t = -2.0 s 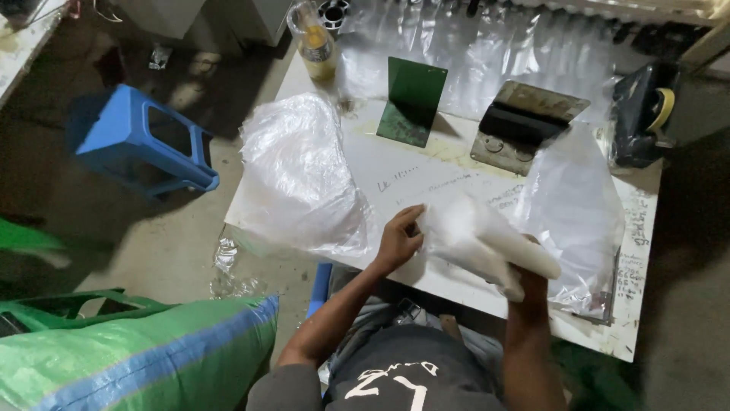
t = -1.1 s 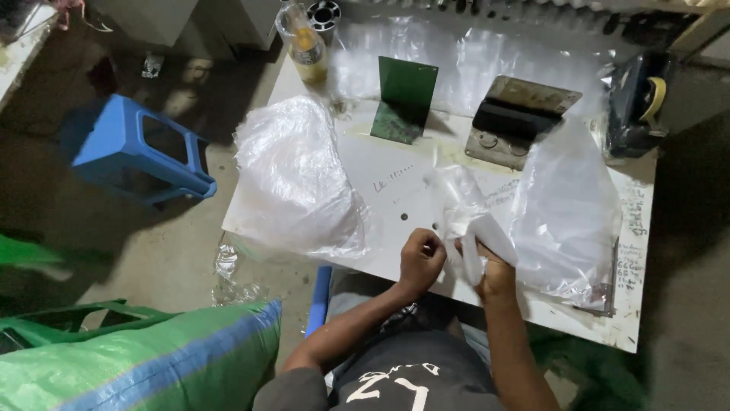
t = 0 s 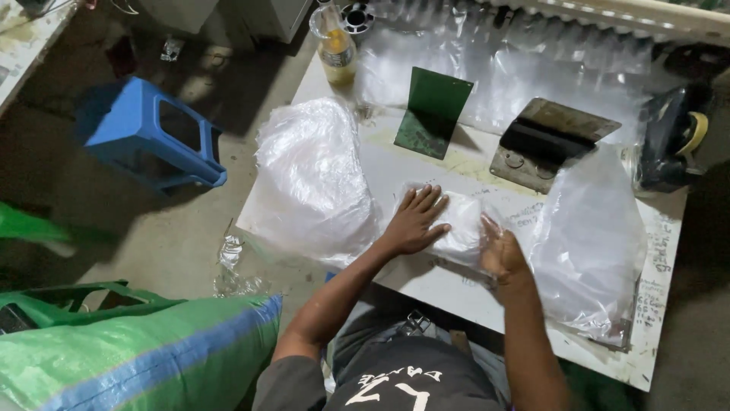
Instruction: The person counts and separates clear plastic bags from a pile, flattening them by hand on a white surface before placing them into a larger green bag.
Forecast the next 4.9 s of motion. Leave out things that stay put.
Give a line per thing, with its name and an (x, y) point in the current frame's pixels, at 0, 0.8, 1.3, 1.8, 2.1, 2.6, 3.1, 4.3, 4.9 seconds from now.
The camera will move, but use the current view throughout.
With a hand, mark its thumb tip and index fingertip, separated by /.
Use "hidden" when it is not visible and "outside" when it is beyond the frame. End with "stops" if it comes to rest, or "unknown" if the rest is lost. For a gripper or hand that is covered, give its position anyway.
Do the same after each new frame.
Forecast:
stack of clear plastic bags: (587, 242) (587, 242) (587, 251) (579, 282) (598, 329) (468, 375) (444, 369) (467, 223) (461, 222)
left hand: (450, 227)/(449, 200) (442, 209)/(441, 185) (585, 211)/(544, 206) (597, 256)/(576, 237) (546, 316)/(543, 318) (464, 355)/(458, 369) (450, 338)/(459, 351) (445, 222)/(440, 190) (440, 210)/(418, 181)
right hand: (484, 218)/(468, 213) (471, 214)/(492, 192) (644, 229)/(636, 239) (592, 266)/(594, 255) (550, 369)/(556, 343) (496, 386)/(449, 347) (464, 375)/(462, 338) (408, 215)/(417, 187) (473, 209)/(474, 214)

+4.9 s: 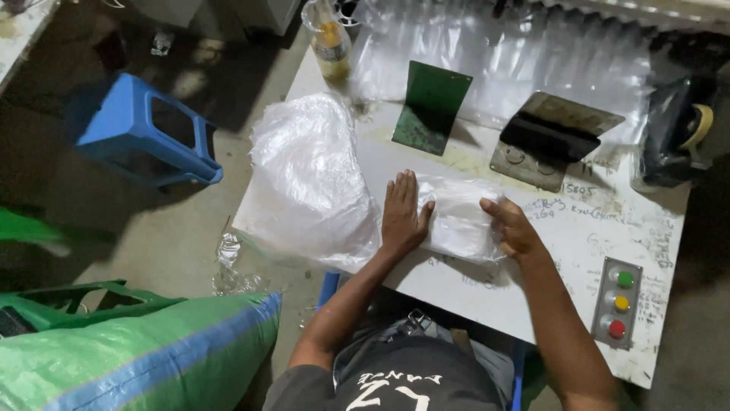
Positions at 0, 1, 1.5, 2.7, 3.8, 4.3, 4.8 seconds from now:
folded bundle of clear plastic bags: (456, 220) (449, 272) (661, 314) (501, 262) (485, 218) (469, 240) (496, 231)
stack of clear plastic bags: (459, 215) (473, 266) (690, 324) (528, 254) (491, 217) (474, 239) (502, 230)
single clear plastic bag: hidden (312, 184) (504, 263) (500, 236) (487, 219) (479, 242) (510, 232)
left hand: (437, 203)/(414, 174) (332, 203)/(328, 212) (469, 213)/(486, 236) (443, 242)/(442, 252) (506, 293)/(504, 293) (498, 314)/(507, 283) (466, 236)/(472, 206)
right hand: (470, 202)/(471, 206) (489, 270)/(515, 256) (663, 335)/(711, 335) (509, 282)/(507, 256) (517, 244)/(513, 233) (568, 236)/(564, 231) (428, 232)/(452, 195)

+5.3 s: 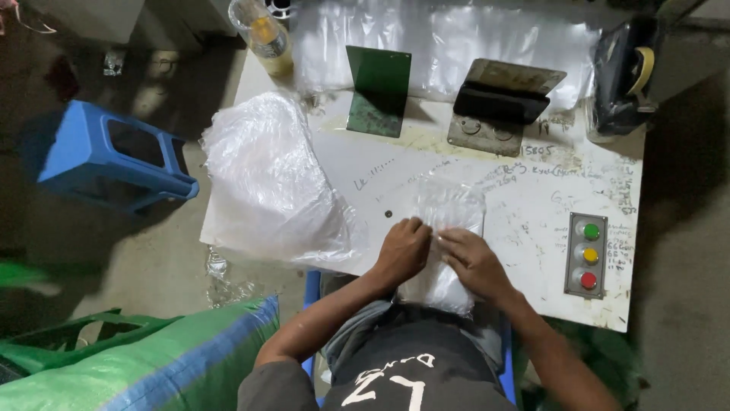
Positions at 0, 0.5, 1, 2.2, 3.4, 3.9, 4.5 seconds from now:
folded bundle of clear plastic bags: (443, 251) (442, 286) (438, 292) (434, 214) hidden hidden hidden
stack of clear plastic bags: (445, 251) (443, 286) (439, 292) (437, 212) hidden hidden hidden
single clear plastic bag: (445, 242) (442, 283) (438, 289) (436, 214) hidden hidden hidden
stack of clear plastic bags: (365, 41) (365, 41) (365, 41) (365, 41) (365, 41) (359, 45) (287, 21)
stack of clear plastic bags: (519, 46) (519, 46) (519, 46) (519, 46) (519, 46) (511, 50) (592, 69)
left hand: (428, 240)/(429, 232) (442, 250)/(430, 225) (434, 257)/(427, 255) (465, 234)/(463, 235) (359, 136)/(348, 128) (286, 52)/(317, 83) (306, 50)/(292, 55)
right hand: (441, 251)/(440, 231) (460, 249)/(465, 231) (474, 251)/(476, 254) (468, 225)/(478, 234) (647, 322)/(661, 321) (573, 77)/(585, 89) (589, 131)/(622, 111)

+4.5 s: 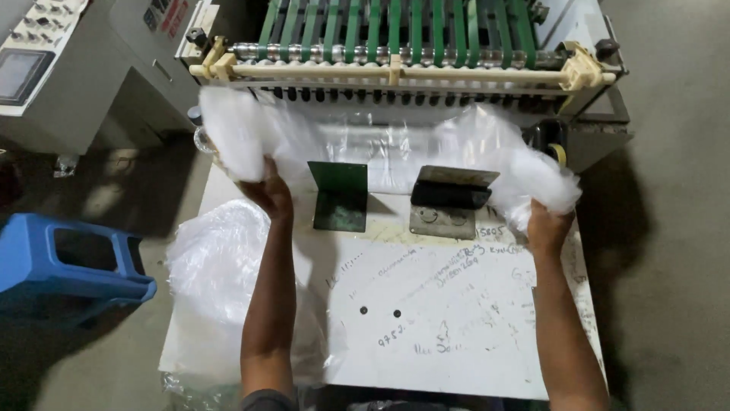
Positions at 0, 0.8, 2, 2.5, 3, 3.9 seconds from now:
stack of clear plastic bags: (253, 137) (413, 319) (415, 296) (412, 294) (411, 324) (550, 298)
stack of clear plastic bags: (519, 162) (507, 278) stops
single clear plastic bag: hidden hidden hidden hidden (336, 351) (425, 327)
left hand: (273, 160)/(260, 165) (379, 289)/(378, 294) (379, 303)/(379, 305) (385, 308)/(377, 300) (336, 325)/(324, 299) (398, 291)/(412, 301)
right hand: (529, 207)/(551, 189) (478, 297)/(443, 286) (432, 358)/(471, 303) (425, 317)/(423, 300) (420, 332)/(424, 327) (540, 322)/(561, 304)

